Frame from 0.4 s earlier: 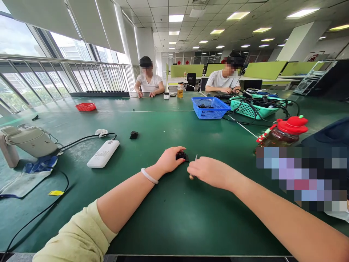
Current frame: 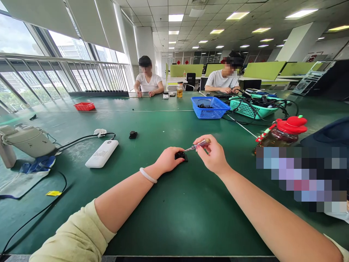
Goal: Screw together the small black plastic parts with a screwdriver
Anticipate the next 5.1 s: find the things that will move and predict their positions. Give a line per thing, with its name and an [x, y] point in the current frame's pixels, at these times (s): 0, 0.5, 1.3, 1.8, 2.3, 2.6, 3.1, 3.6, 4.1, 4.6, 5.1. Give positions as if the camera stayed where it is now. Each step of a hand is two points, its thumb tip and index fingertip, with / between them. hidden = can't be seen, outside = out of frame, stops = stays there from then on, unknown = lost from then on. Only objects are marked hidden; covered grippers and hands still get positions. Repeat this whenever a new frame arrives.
slim screwdriver with clear handle: [198, 145] [191, 161] [192, 162] [191, 163] [183, 169] [193, 159] [185, 168] [184, 167] [192, 161] [203, 146] [195, 157]
left hand: [183, 159]/[185, 153] [183, 159]/[186, 154] [184, 159]/[186, 155] [183, 159]/[186, 154] [180, 158]/[185, 152] [183, 159]/[186, 153] [180, 158]/[185, 151] [180, 158]/[185, 151] [182, 160]/[185, 148] [182, 159]/[184, 144] [183, 159]/[185, 148]
right hand: [198, 146]/[198, 144] [190, 162]/[187, 163] [192, 161]/[189, 164] [191, 162]/[187, 165] [183, 170]/[180, 172] [190, 158]/[187, 158] [180, 169]/[184, 171] [181, 166]/[184, 170] [186, 159]/[186, 164] [204, 138]/[202, 147] [191, 156]/[189, 161]

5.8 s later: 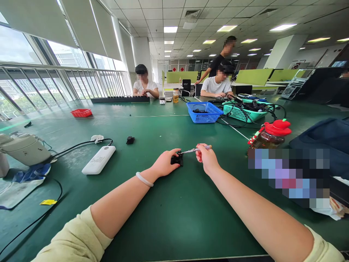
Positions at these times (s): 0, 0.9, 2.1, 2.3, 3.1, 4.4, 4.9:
slim screwdriver with clear handle: [197, 149] [187, 154] [193, 150] [190, 153] [192, 155] stops
small black plastic assembly: [177, 159] [176, 159] [177, 156] [176, 161] [133, 151] [124, 152] [124, 152]
left hand: [178, 165]/[181, 151] [179, 163]/[183, 152] [176, 156]/[177, 151] [181, 163]/[183, 155] [132, 153]/[136, 148] [123, 146]/[122, 143] [123, 148]/[123, 145]
right hand: [196, 143]/[198, 148] [181, 154]/[184, 154] [191, 147]/[192, 152] [187, 151]/[188, 155] [190, 152]/[191, 156] stops

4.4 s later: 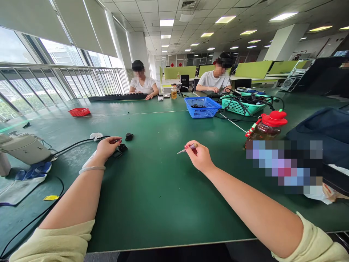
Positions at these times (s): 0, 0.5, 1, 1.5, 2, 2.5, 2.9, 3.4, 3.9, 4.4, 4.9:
small black plastic assembly: [122, 148] [122, 148] [123, 148] [123, 148] [123, 149] [123, 148] [124, 147] [124, 147] [124, 148] [159, 146] [174, 151]
left hand: [121, 142]/[121, 140] [121, 144]/[122, 142] [124, 146]/[123, 145] [122, 144]/[122, 145] [125, 148]/[115, 150] unknown

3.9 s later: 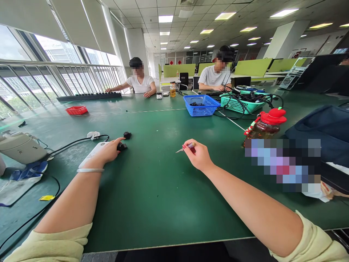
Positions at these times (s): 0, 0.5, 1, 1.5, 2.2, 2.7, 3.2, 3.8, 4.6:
slim screwdriver with clear handle: [186, 148] [188, 144] [186, 149] [179, 159] [178, 160] [191, 148] [188, 151] [179, 162] [187, 151]
small black plastic assembly: [122, 147] [157, 145] [172, 150] stops
left hand: [119, 150]/[124, 139] [156, 146]/[158, 136] [174, 153]/[175, 145] [174, 155]/[175, 145] [173, 156]/[176, 149] stops
right hand: [184, 146]/[185, 150] [186, 144]/[186, 147] [184, 147]/[183, 151] [176, 157]/[177, 161] [174, 159]/[176, 164] [190, 143]/[188, 151] [187, 148]/[185, 155] [177, 162]/[178, 167] [185, 149]/[184, 157]

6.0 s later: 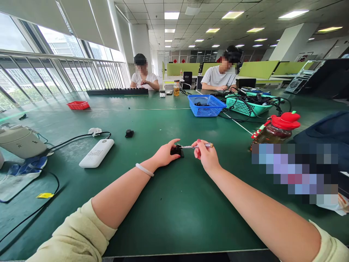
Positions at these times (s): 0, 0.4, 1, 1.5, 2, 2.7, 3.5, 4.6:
slim screwdriver with clear handle: [197, 146] [204, 141] [183, 138] [188, 141] [184, 138] [184, 139] [188, 138] [197, 138]
small black plastic assembly: [177, 151] [177, 151] [177, 151] [177, 152] [177, 150] [177, 150] [177, 150] [135, 142]
left hand: [179, 156]/[180, 140] [179, 157]/[180, 138] [178, 158]/[181, 139] [179, 158]/[181, 139] [179, 157]/[180, 140] [178, 156]/[181, 140] [171, 146]/[172, 150] [138, 143]/[139, 141]
right hand: [197, 138]/[193, 148] [205, 134]/[203, 141] [178, 134]/[181, 139] [187, 132]/[190, 138] [179, 136]/[185, 139] [178, 138]/[182, 141] [186, 134]/[188, 140] [198, 130]/[197, 136]

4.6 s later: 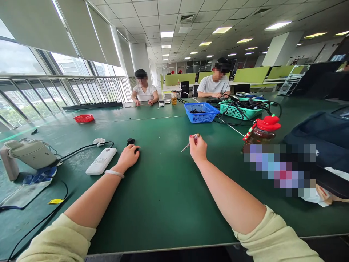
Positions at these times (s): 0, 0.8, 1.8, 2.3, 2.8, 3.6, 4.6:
slim screwdriver with clear handle: [190, 143] [184, 146] stops
small black plastic assembly: [136, 150] [128, 148] [125, 145] [123, 153] stops
left hand: [139, 150]/[140, 148] [129, 148]/[130, 146] [128, 145]/[125, 141] [115, 145]/[117, 139] [118, 143]/[119, 141] [117, 151]/[124, 145] [115, 155]/[125, 147]
right hand: [191, 136]/[191, 141] [181, 140]/[184, 146] [183, 140]/[186, 146] stops

